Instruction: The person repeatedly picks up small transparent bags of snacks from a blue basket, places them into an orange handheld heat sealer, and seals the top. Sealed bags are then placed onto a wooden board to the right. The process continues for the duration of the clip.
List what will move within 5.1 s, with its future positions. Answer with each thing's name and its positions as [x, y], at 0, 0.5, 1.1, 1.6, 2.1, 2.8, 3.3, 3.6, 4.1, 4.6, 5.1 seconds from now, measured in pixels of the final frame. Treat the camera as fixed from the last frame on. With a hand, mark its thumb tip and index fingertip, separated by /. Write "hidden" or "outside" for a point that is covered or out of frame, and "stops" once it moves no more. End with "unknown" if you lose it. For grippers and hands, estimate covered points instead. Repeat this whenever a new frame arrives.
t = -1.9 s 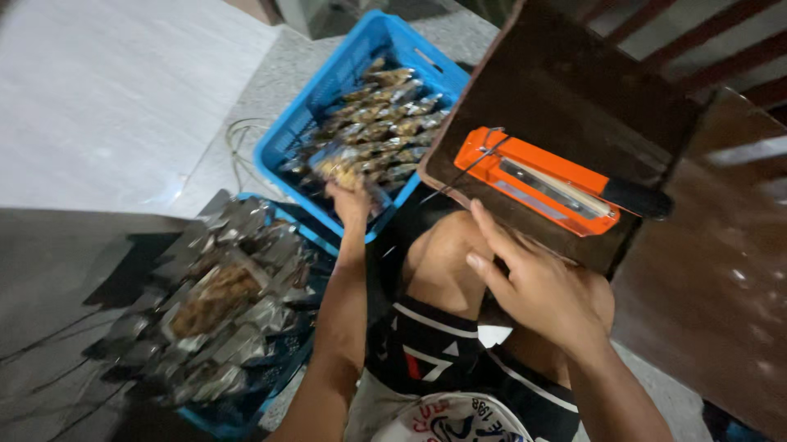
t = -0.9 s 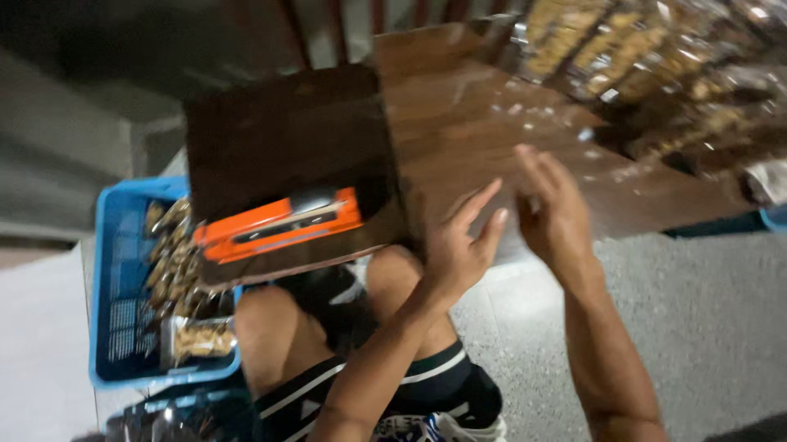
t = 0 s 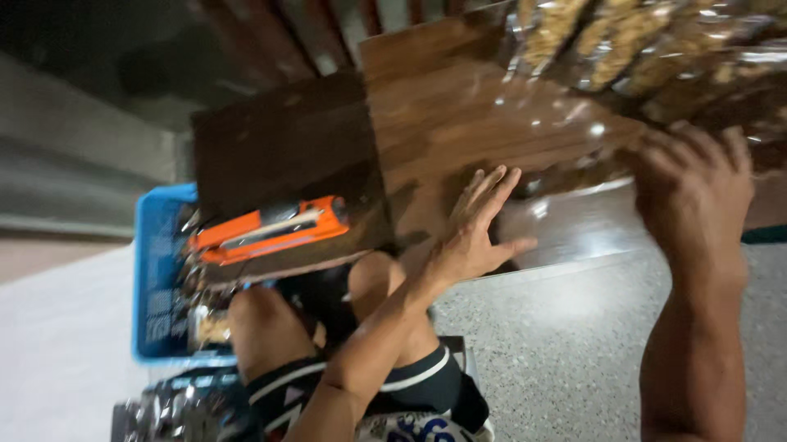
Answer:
clear snack bag: [584, 174] [333, 312] [288, 291] [290, 283] [295, 278] [307, 288] [246, 368] [178, 332] [211, 295] [222, 310] [217, 297]
orange heat sealer: [271, 231] [271, 231] [289, 236] [295, 230] [300, 225] [298, 225] [270, 226] stops
left hand: [531, 246]/[515, 174] [341, 305]/[347, 282] [293, 280]/[307, 271] [291, 277]/[305, 267] [290, 276]/[307, 266] [298, 289]/[311, 275] [230, 378]/[250, 346] [190, 331]/[191, 333] [219, 289]/[190, 309] [238, 307]/[217, 306] [268, 247]/[257, 243]
right hand: [650, 167]/[638, 163] [354, 231]/[309, 200] [360, 226]/[325, 199] [368, 225]/[330, 197] [372, 221]/[331, 195] [362, 225]/[319, 194] [242, 304]/[229, 259] [183, 310]/[155, 260] [214, 294]/[194, 254] [266, 282]/[245, 238] [474, 126]/[474, 82]

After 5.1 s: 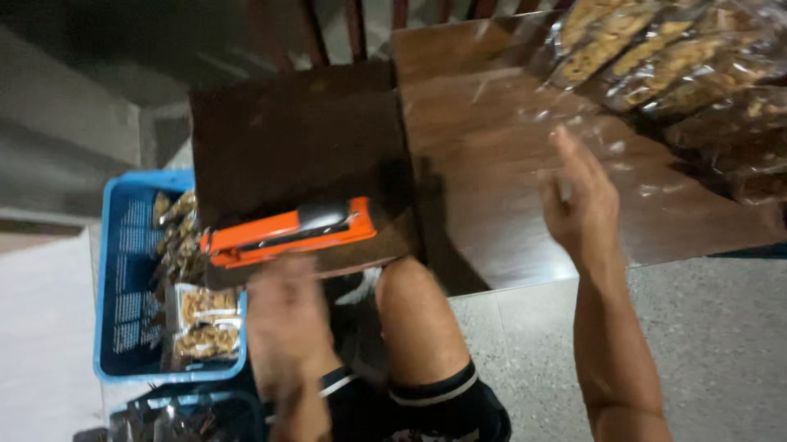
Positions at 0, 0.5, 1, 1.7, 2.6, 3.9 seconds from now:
clear snack bag: [652, 71] [667, 60] [627, 132] [321, 298] [313, 292] [326, 311]
orange heat sealer: [290, 231] [290, 231] [290, 231] [304, 236] [317, 230] [298, 240]
left hand: [305, 275]/[292, 270] [618, 120]/[618, 79] [580, 206]/[570, 122] [324, 301]/[330, 281] [313, 294]/[322, 274] [318, 325]/[316, 300]
right hand: [549, 173]/[562, 132] [690, 77]/[691, 42] [668, 130]/[658, 123] [382, 227]/[342, 194] [400, 228]/[365, 197] [385, 240]/[346, 200]

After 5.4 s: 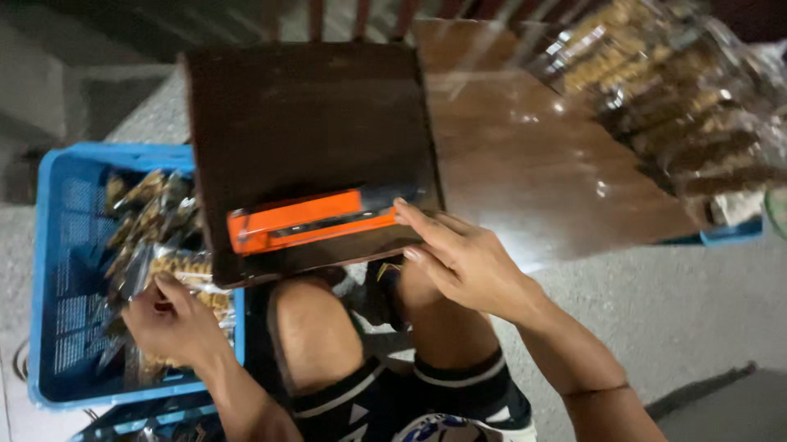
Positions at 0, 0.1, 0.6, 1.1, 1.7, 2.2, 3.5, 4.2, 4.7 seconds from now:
clear snack bag: [600, 64] [600, 64] [600, 64] [600, 64] [608, 62] [576, 108] [387, 281] [374, 270] [370, 272]
clear snack bag: hidden [605, 35] [605, 35] [605, 35] [613, 18] [576, 69] [522, 172] [530, 166] [530, 166]
orange heat sealer: [317, 221] [317, 221] [317, 221] [317, 221] [317, 221] [317, 221] [317, 221] [341, 230] [333, 225]
left hand: [173, 280]/[169, 293] [236, 269]/[233, 284] [591, 281]/[592, 247] [630, 196]/[617, 163] [583, 124]/[579, 108] [550, 144]/[540, 120] [378, 300]/[384, 283] [362, 282]/[368, 262] [358, 287]/[364, 266]
right hand: [413, 255]/[402, 197] [450, 258]/[452, 197] [627, 299]/[684, 249] [654, 195]/[691, 152] [639, 56]/[627, 28] [621, 76]/[606, 75] [569, 162]/[554, 156] [449, 229]/[423, 197] [446, 233]/[419, 199]

